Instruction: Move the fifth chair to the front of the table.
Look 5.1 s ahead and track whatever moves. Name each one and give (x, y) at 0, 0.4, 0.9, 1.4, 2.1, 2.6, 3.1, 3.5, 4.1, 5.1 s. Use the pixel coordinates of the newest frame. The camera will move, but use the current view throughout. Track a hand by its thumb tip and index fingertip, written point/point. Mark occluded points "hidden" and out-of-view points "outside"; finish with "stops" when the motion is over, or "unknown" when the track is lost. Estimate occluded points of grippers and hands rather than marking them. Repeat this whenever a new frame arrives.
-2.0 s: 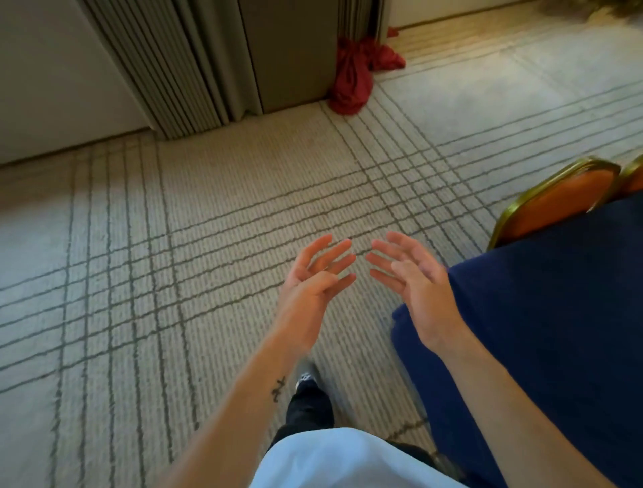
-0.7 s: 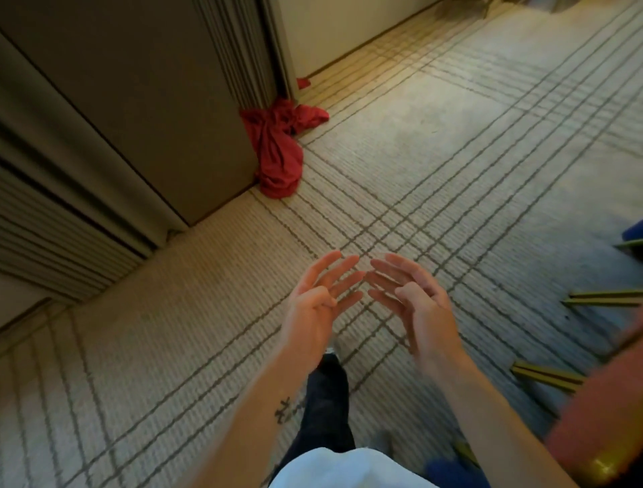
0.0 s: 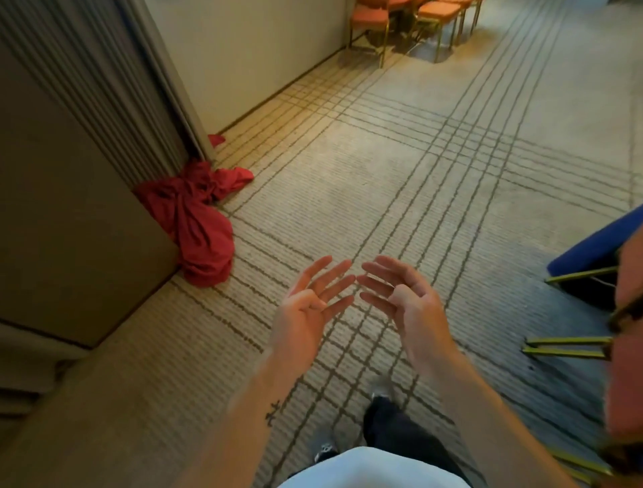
left hand: (324, 301)/(333, 262) (343, 181)/(349, 161) (345, 95)/(350, 88) (333, 31)/(339, 28) outside outside outside outside outside outside
right hand: (392, 293)/(377, 264) (392, 175)/(384, 157) (386, 96)/(379, 84) (363, 34)/(358, 26) outside outside outside outside outside outside

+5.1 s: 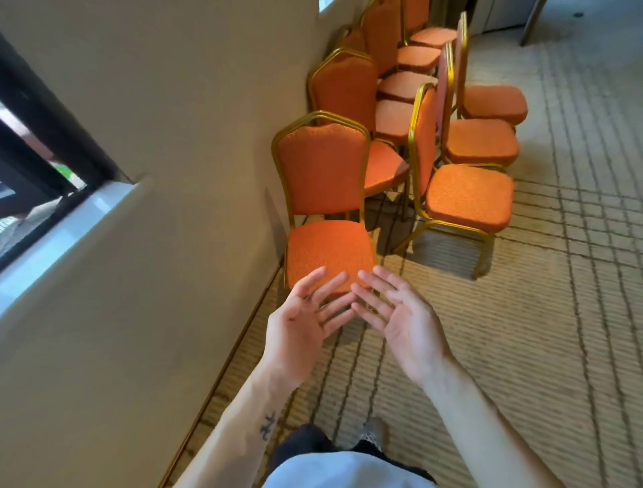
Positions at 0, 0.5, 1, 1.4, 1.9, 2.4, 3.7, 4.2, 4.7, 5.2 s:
orange banquet chair with gold frame: (454, 190) (454, 190) (454, 190) (454, 190) (454, 190) (454, 190) (454, 190) (478, 195) (488, 194) (513, 202)
left hand: (313, 297)/(328, 271) (356, 186)/(367, 173) (373, 111)/(381, 106) (395, 97)/(400, 91) (426, 73)/(427, 68) (426, 66)/(427, 64) (432, 67)/(440, 72) (481, 57)/(493, 57) (534, 56)/(553, 47) (587, 49)/(606, 53)
right hand: (388, 290)/(375, 270) (412, 184)/(405, 177) (422, 115)/(414, 111) (437, 93)/(430, 90) (457, 68)/(448, 65) (452, 65)/(445, 62) (435, 72)/(434, 80) (475, 73)/(483, 71) (529, 67)/(543, 63) (585, 62)/(600, 68)

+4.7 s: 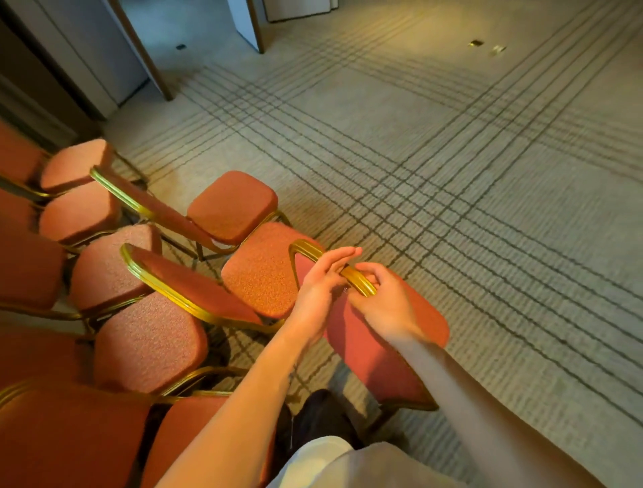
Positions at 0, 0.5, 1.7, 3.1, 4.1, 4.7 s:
orange banquet chair with gold frame: (372, 337) (399, 320) (397, 313) (454, 330) (563, 432) outside
left hand: (343, 284)/(353, 254) (402, 231)/(424, 219) (430, 217)/(426, 212) (523, 207)/(508, 193) outside outside
right hand: (348, 296)/(354, 271) (401, 234)/(420, 225) (442, 230)/(461, 238) (557, 209)/(570, 235) outside outside

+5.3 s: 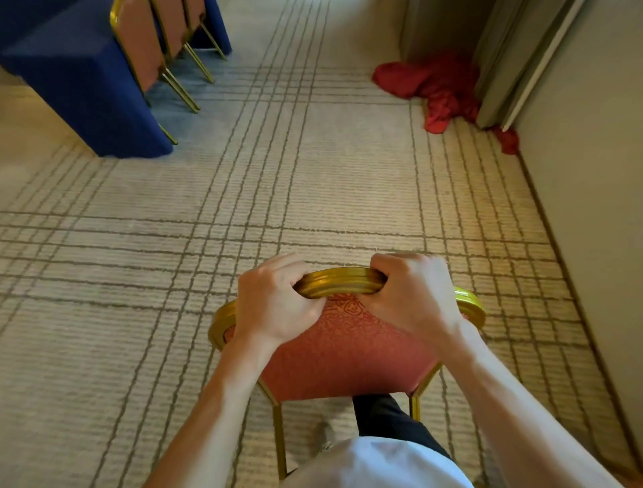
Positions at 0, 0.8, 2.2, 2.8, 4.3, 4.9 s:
orange banquet chair with gold frame: (345, 347) (320, 151) (292, 10) outside outside outside
left hand: (317, 287)/(305, 295) (305, 124)/(294, 125) (280, 4)/outside outside outside outside
right hand: (359, 281)/(388, 284) (330, 121)/(344, 118) outside outside outside outside

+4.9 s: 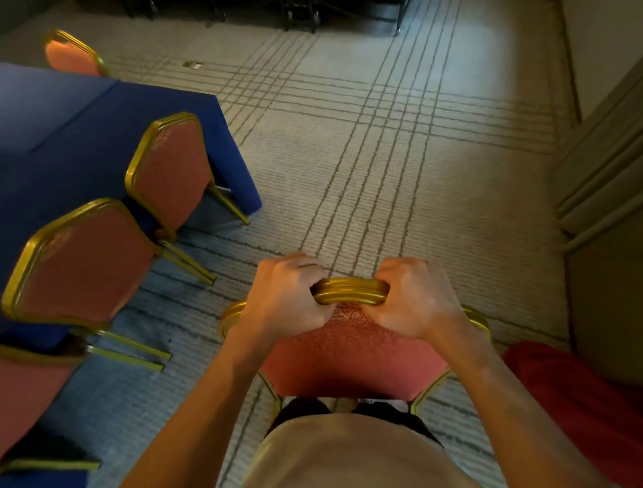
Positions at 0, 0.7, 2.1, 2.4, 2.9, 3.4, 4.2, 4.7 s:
orange banquet chair with gold frame: (352, 352) (317, 158) (290, 15) outside outside outside outside outside
left hand: (328, 293)/(312, 294) (309, 131)/(296, 129) (276, 6)/(269, 4) outside outside outside outside outside
right hand: (356, 298)/(386, 304) (323, 128)/(343, 132) outside outside outside outside outside outside

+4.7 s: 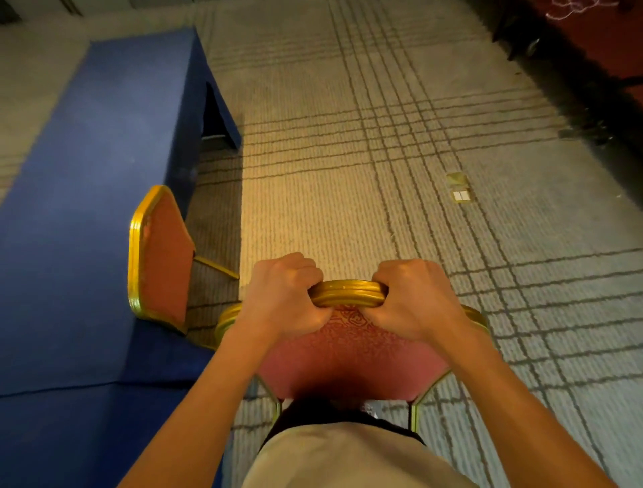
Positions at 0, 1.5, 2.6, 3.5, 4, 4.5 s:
orange banquet chair with gold frame: (349, 353) (268, 61) (162, 42) (134, 63) (137, 79) (167, 86)
left hand: (327, 297)/(308, 297) (243, 58)/(235, 47) (137, 46)/(128, 40) (119, 83)/(107, 73) (122, 93)/(116, 90) (166, 98)/(161, 101)
right hand: (356, 300)/(382, 298) (260, 45)/(272, 53) (152, 43)/(160, 37) (117, 65)/(125, 60) (125, 80)/(128, 72) (170, 88)/(175, 87)

